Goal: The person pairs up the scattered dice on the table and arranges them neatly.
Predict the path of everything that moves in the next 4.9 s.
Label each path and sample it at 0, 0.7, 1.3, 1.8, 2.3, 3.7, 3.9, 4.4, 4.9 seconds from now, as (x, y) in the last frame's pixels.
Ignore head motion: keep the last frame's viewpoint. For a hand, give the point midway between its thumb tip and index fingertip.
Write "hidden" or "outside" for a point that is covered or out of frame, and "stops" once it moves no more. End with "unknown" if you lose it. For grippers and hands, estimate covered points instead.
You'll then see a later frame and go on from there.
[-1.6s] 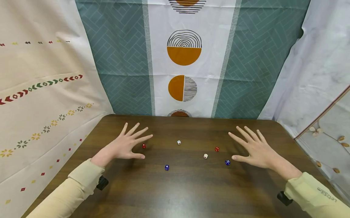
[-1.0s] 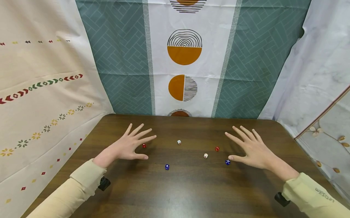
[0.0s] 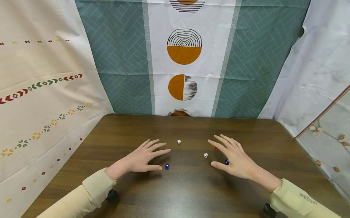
blue die: (167, 167) (167, 167) (167, 167) (168, 166) (174, 168) (189, 171) (188, 171) (190, 170) (190, 168)
left hand: (164, 160) (168, 164) (166, 167) (166, 168) (172, 170) (187, 173) stops
right hand: (208, 152) (197, 162) (191, 169) (191, 170) (190, 168) (189, 173) stops

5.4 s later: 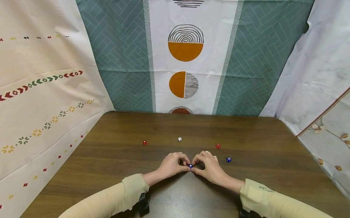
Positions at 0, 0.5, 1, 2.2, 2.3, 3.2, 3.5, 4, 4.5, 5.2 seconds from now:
blue die: (229, 160) (229, 160) (229, 160) (229, 160) (229, 160) (228, 159) (224, 159) (216, 159) (203, 162) (195, 166)
right hand: (190, 169) (191, 168) (194, 164) (229, 153) (229, 155) (227, 160) (223, 160) (215, 161) (202, 165) (194, 168)

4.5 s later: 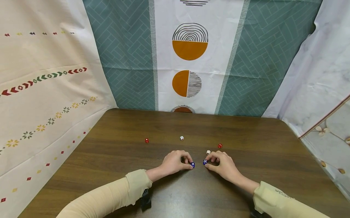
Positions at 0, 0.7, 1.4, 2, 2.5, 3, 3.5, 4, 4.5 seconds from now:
blue die: (205, 162) (197, 165) stops
right hand: (204, 164) (196, 167) (196, 168) (195, 167) (195, 167) (201, 157) (206, 148) (207, 151) (207, 154)

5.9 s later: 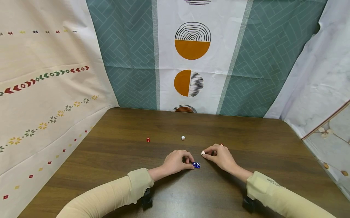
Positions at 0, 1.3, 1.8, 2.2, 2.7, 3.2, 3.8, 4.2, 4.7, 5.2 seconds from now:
white die: (183, 137) (183, 137) (183, 137) (183, 137) (183, 137) (183, 138) (185, 140) (189, 148) (193, 154) (194, 156)
left hand: (192, 166) (193, 166) (191, 166) (182, 144) (181, 137) (182, 139) (184, 142) (187, 149) (191, 156) (192, 157)

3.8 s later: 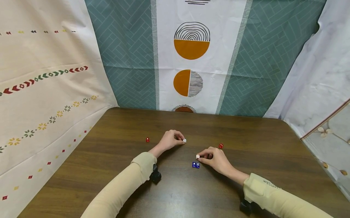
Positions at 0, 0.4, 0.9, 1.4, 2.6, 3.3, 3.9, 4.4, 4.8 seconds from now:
white die: (185, 140) (188, 148) (193, 154) stops
left hand: (183, 142) (186, 149) (191, 155) (192, 157) (192, 158) (192, 158) (192, 158) (192, 157) (167, 138)

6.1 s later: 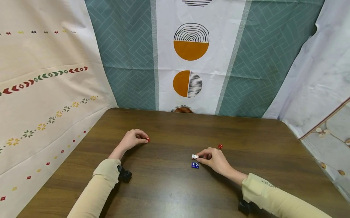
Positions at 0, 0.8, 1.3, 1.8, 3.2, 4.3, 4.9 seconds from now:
red die: (148, 139) (167, 139) (179, 141) (187, 144) (194, 149) stops
left hand: (146, 140) (165, 141) (178, 142) (186, 145) (191, 149) stops
right hand: (196, 159) (195, 159) (195, 159) (195, 159) (196, 159) (196, 159) (212, 141)

